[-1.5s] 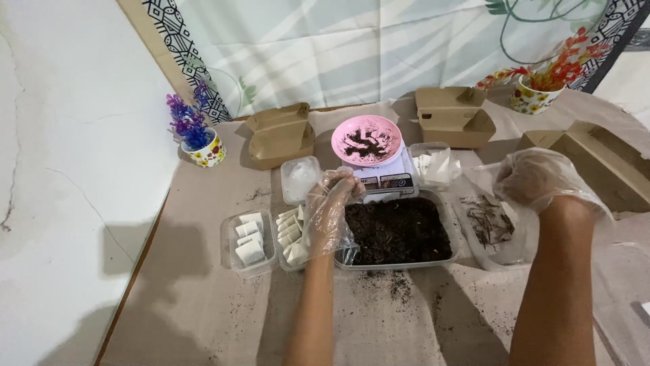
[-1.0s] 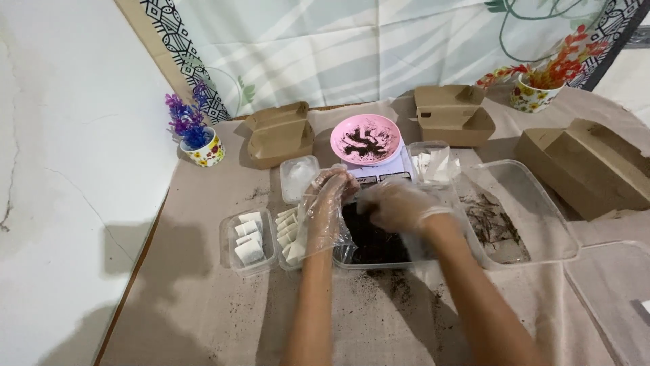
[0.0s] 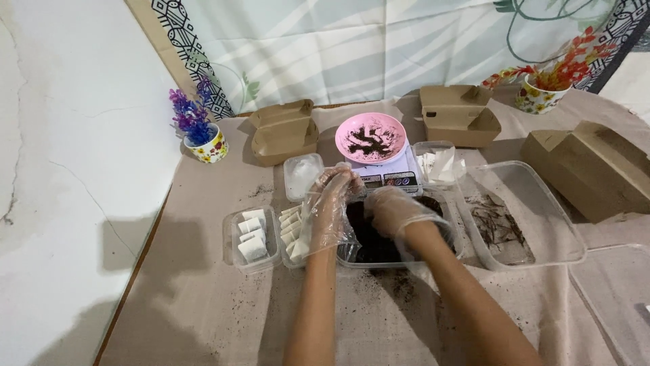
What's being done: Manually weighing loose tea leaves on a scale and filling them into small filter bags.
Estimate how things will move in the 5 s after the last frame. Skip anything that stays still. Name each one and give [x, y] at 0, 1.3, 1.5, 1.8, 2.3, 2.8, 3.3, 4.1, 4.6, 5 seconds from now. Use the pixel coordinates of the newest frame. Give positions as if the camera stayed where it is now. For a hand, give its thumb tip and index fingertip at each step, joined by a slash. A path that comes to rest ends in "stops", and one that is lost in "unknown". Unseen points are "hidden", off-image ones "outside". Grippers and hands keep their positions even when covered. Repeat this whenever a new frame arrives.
pinch of loose dark tea leaves: hidden hidden hidden hidden hidden hidden [375, 212] [398, 159] [390, 118] [390, 120]
right hand: [377, 218]/[371, 218] [391, 221]/[382, 222] [384, 227]/[381, 221] [379, 230]/[377, 228] [387, 208]/[379, 211] [372, 236]/[367, 217] [372, 214]/[368, 211] [408, 155]/[394, 156] [381, 126]/[387, 122] [391, 113]/[392, 113]

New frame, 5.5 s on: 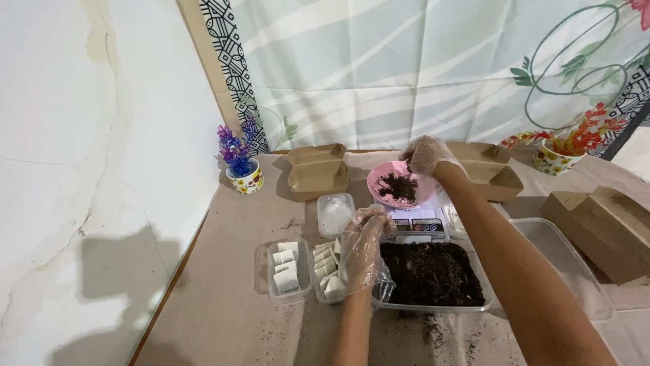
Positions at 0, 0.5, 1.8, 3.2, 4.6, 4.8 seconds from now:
left hand: [388, 215]/[387, 215] [392, 215]/[393, 217] [377, 209]/[378, 213] [377, 209]/[377, 212] [378, 213]/[374, 218] [376, 211]/[374, 217]
right hand: [405, 165]/[400, 164] [400, 164]/[399, 166] [412, 266]/[418, 266] [392, 268]/[386, 265] [413, 160]/[413, 161] [412, 161]/[410, 164]

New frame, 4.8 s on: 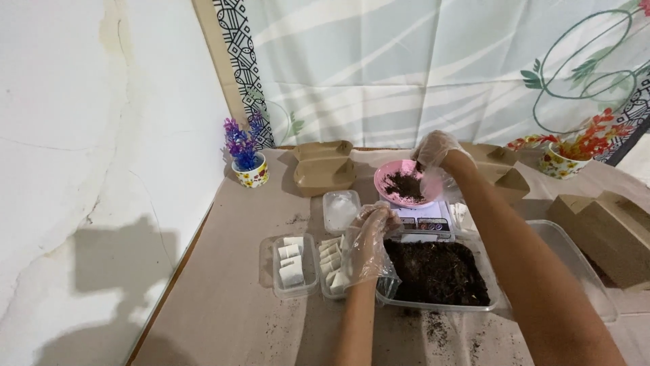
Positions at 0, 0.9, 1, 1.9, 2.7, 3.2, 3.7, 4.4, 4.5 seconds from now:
pinch of loose dark tea leaves: [418, 166] [420, 168] hidden hidden [409, 262] [413, 250] [412, 252] [425, 197] [428, 176]
right hand: [419, 161]/[417, 164] [410, 165]/[411, 160] [418, 188]/[411, 180] [394, 268]/[402, 255] [417, 259]/[402, 254] [419, 250]/[410, 242] [418, 253]/[409, 245] [429, 195]/[421, 193] [430, 175]/[426, 169]

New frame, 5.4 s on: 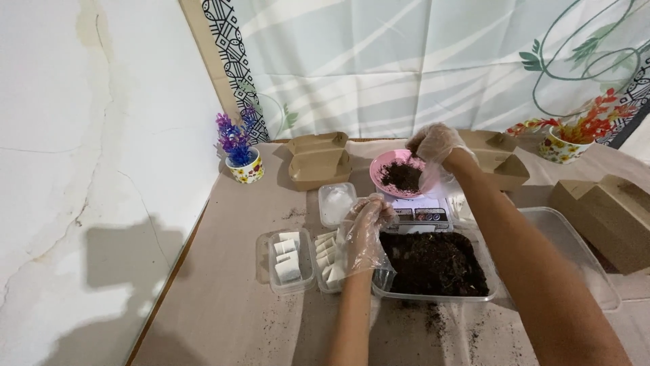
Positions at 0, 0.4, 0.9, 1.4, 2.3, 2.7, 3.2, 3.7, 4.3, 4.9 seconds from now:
pinch of loose dark tea leaves: [413, 150] [411, 155] hidden hidden [416, 230] [423, 160] [412, 154] hidden hidden hidden
right hand: [412, 152]/[405, 150] [412, 161]/[405, 159] [425, 252]/[415, 238] [396, 257]/[392, 257] [416, 231]/[405, 225] [436, 151]/[426, 154] [414, 159]/[407, 159] [412, 159]/[409, 161] [420, 205]/[411, 206] [391, 263]/[385, 258]

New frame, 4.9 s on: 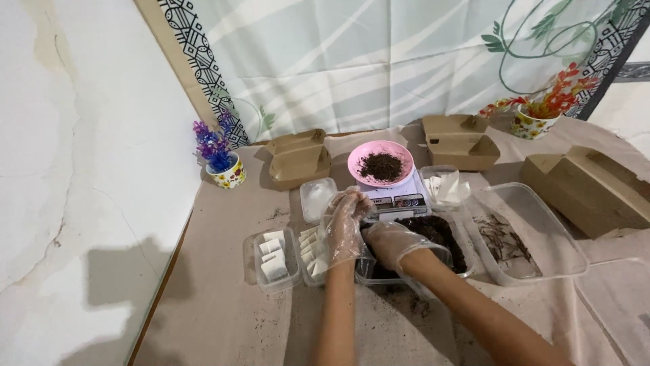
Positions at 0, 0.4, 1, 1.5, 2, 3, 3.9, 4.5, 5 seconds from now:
pinch of loose dark tea leaves: hidden hidden [385, 214] [389, 142] [387, 142] [383, 145] hidden hidden hidden
right hand: [377, 251]/[371, 246] [374, 248]/[373, 248] [387, 212]/[379, 207] [381, 144]/[382, 138] [380, 138]/[380, 137] [383, 145]/[376, 149] [385, 207]/[378, 206] [373, 257]/[373, 250] [410, 241]/[408, 233]

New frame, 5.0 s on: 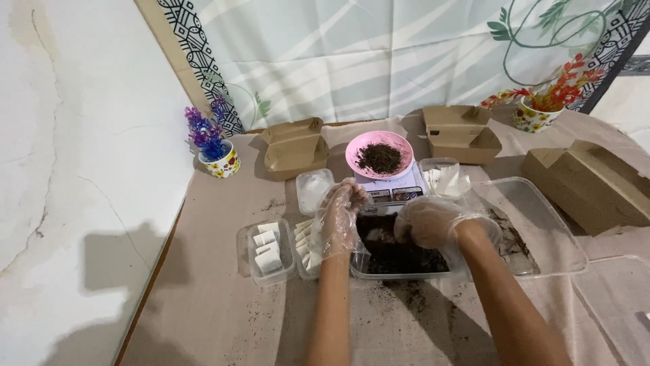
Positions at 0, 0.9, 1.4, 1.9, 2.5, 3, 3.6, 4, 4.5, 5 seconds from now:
pinch of loose dark tea leaves: hidden hidden hidden [392, 205] [392, 130] [386, 135] [386, 135] hidden hidden hidden
left hand: [351, 184]/[352, 182] [351, 184]/[352, 181] [351, 184]/[351, 184] [353, 184]/[350, 187] [353, 182]/[352, 184] [351, 182]/[350, 184] [350, 181]/[349, 184] [354, 181]/[350, 188] [362, 193]/[365, 182] [378, 184]/[379, 184]
right hand: [411, 236]/[408, 227] [367, 239]/[368, 237] [362, 241]/[364, 244] [395, 205]/[390, 197] [392, 137]/[391, 129] [385, 137]/[386, 137] [385, 136]/[381, 137] [383, 135]/[378, 131] [405, 227]/[396, 226] [397, 217]/[390, 216]

